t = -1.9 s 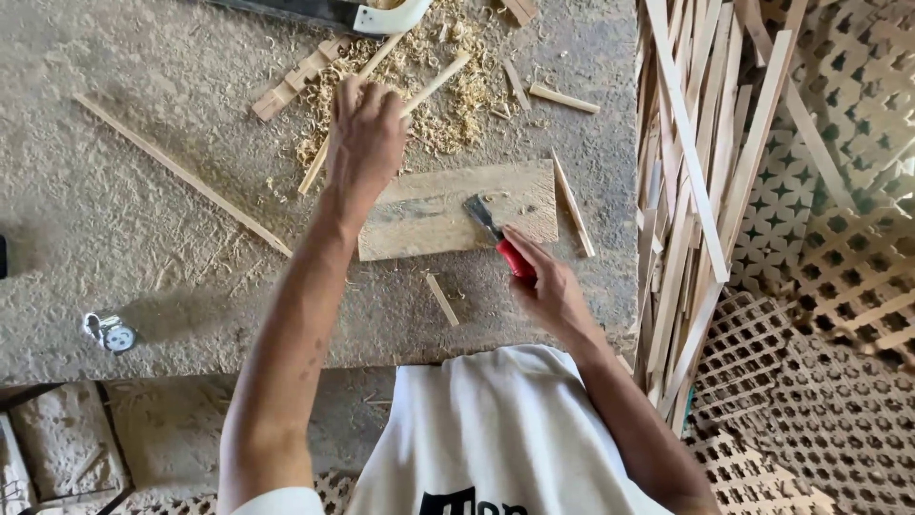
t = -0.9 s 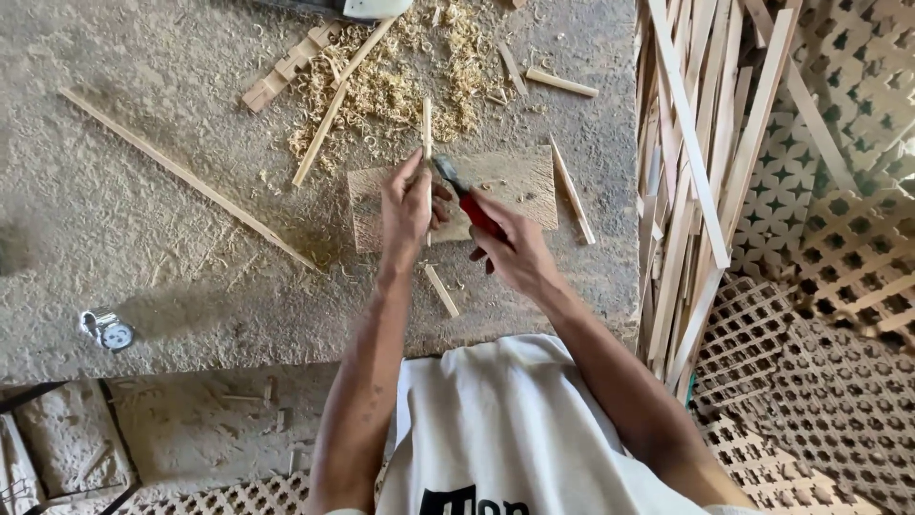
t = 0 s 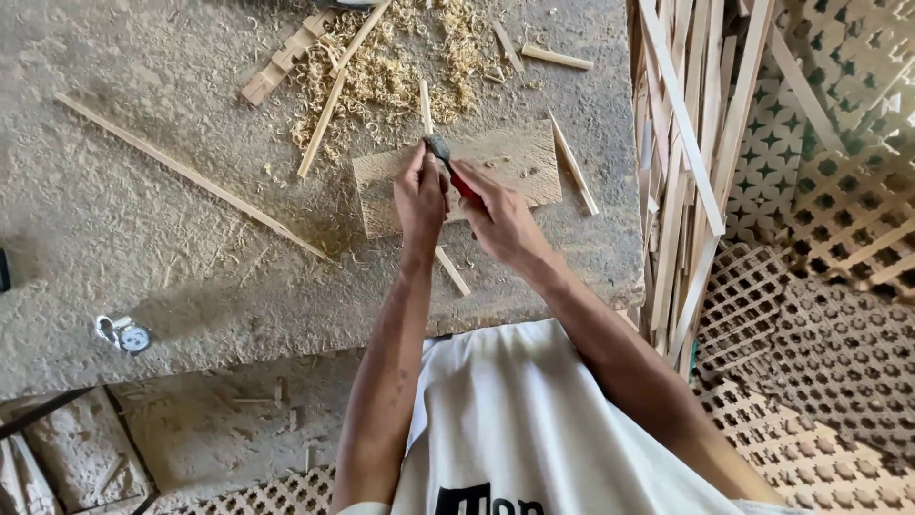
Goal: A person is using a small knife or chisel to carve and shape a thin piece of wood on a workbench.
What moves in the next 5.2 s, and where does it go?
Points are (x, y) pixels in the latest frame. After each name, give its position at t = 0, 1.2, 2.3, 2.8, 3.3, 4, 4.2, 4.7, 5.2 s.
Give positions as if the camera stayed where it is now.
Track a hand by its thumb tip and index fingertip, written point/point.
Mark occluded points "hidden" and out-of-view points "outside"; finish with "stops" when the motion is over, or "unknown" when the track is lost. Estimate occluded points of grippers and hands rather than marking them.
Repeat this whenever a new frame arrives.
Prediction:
red-handled chisel: (455, 177) (434, 149) (440, 153) (439, 139) (438, 139) (441, 148) (439, 138) (434, 117) (436, 140)
right hand: (466, 198)/(452, 159) (452, 188)/(440, 154) (453, 199)/(440, 163) (450, 185)/(439, 151) (446, 183)/(436, 147) (452, 192)/(440, 158) (452, 184)/(440, 150) (440, 148)/(433, 119) (451, 185)/(437, 153)

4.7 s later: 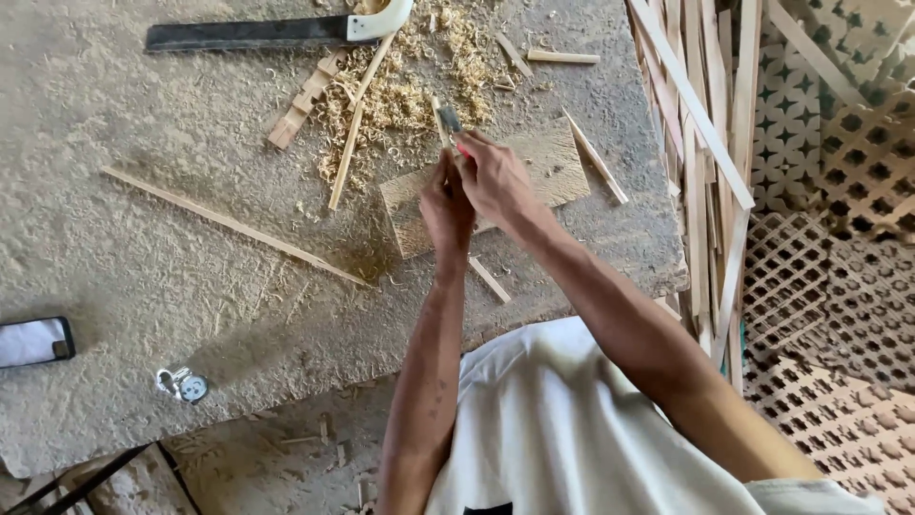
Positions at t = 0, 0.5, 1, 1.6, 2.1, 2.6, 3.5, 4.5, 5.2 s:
red-handled chisel: (456, 134) (462, 155) (464, 169) (461, 154) (454, 135) (465, 158) (468, 170) (456, 139) (460, 158)
right hand: (466, 163)/(454, 136) (483, 196)/(464, 167) (482, 209)/(466, 177) (478, 194)/(459, 161) (470, 173)/(452, 146) (483, 200)/(465, 169) (486, 208)/(468, 174) (473, 179)/(456, 149) (482, 199)/(462, 169)

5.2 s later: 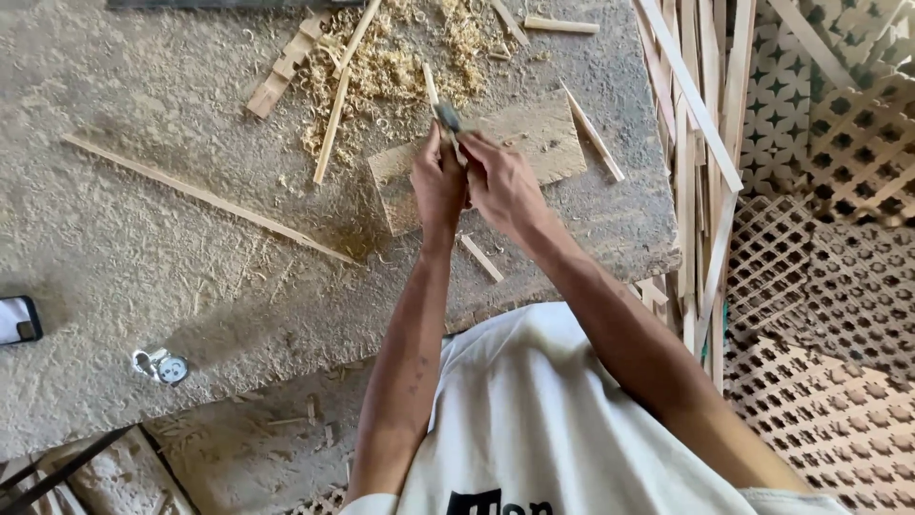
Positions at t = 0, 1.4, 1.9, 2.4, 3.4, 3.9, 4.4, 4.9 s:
red-handled chisel: (453, 126) (446, 111) (442, 106) (550, 202) (521, 165) (485, 134) (470, 114) (469, 116)
left hand: (445, 145)/(437, 126) (454, 137)/(439, 118) (456, 134)/(439, 115) (468, 191)/(421, 150) (482, 223)/(449, 138) (467, 148)/(459, 135) (463, 147)/(458, 130) (461, 153)/(454, 136)
right hand: (476, 170)/(456, 138) (466, 150)/(448, 121) (460, 146)/(435, 116) (558, 241)/(555, 193) (545, 199)/(531, 159) (498, 166)/(489, 129) (490, 153)/(478, 123) (490, 165)/(475, 127)

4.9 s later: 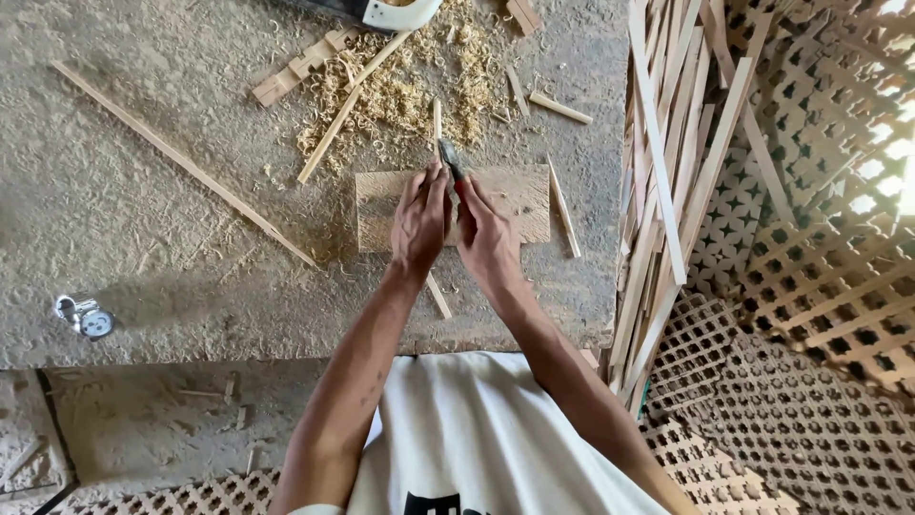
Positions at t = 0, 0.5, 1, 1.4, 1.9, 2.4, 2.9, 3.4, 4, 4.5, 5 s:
red-handled chisel: (456, 169) (455, 166) (453, 160) (455, 159) (452, 154) (454, 156) (455, 129) (451, 134) (463, 170) (492, 203) (454, 160)
right hand: (463, 217)/(459, 180) (463, 218)/(459, 179) (462, 216)/(458, 174) (466, 214)/(461, 174) (463, 209)/(457, 166) (466, 213)/(458, 167) (462, 174)/(456, 144) (459, 174)/(454, 147) (466, 206)/(462, 168) (497, 231)/(502, 199) (466, 203)/(460, 174)

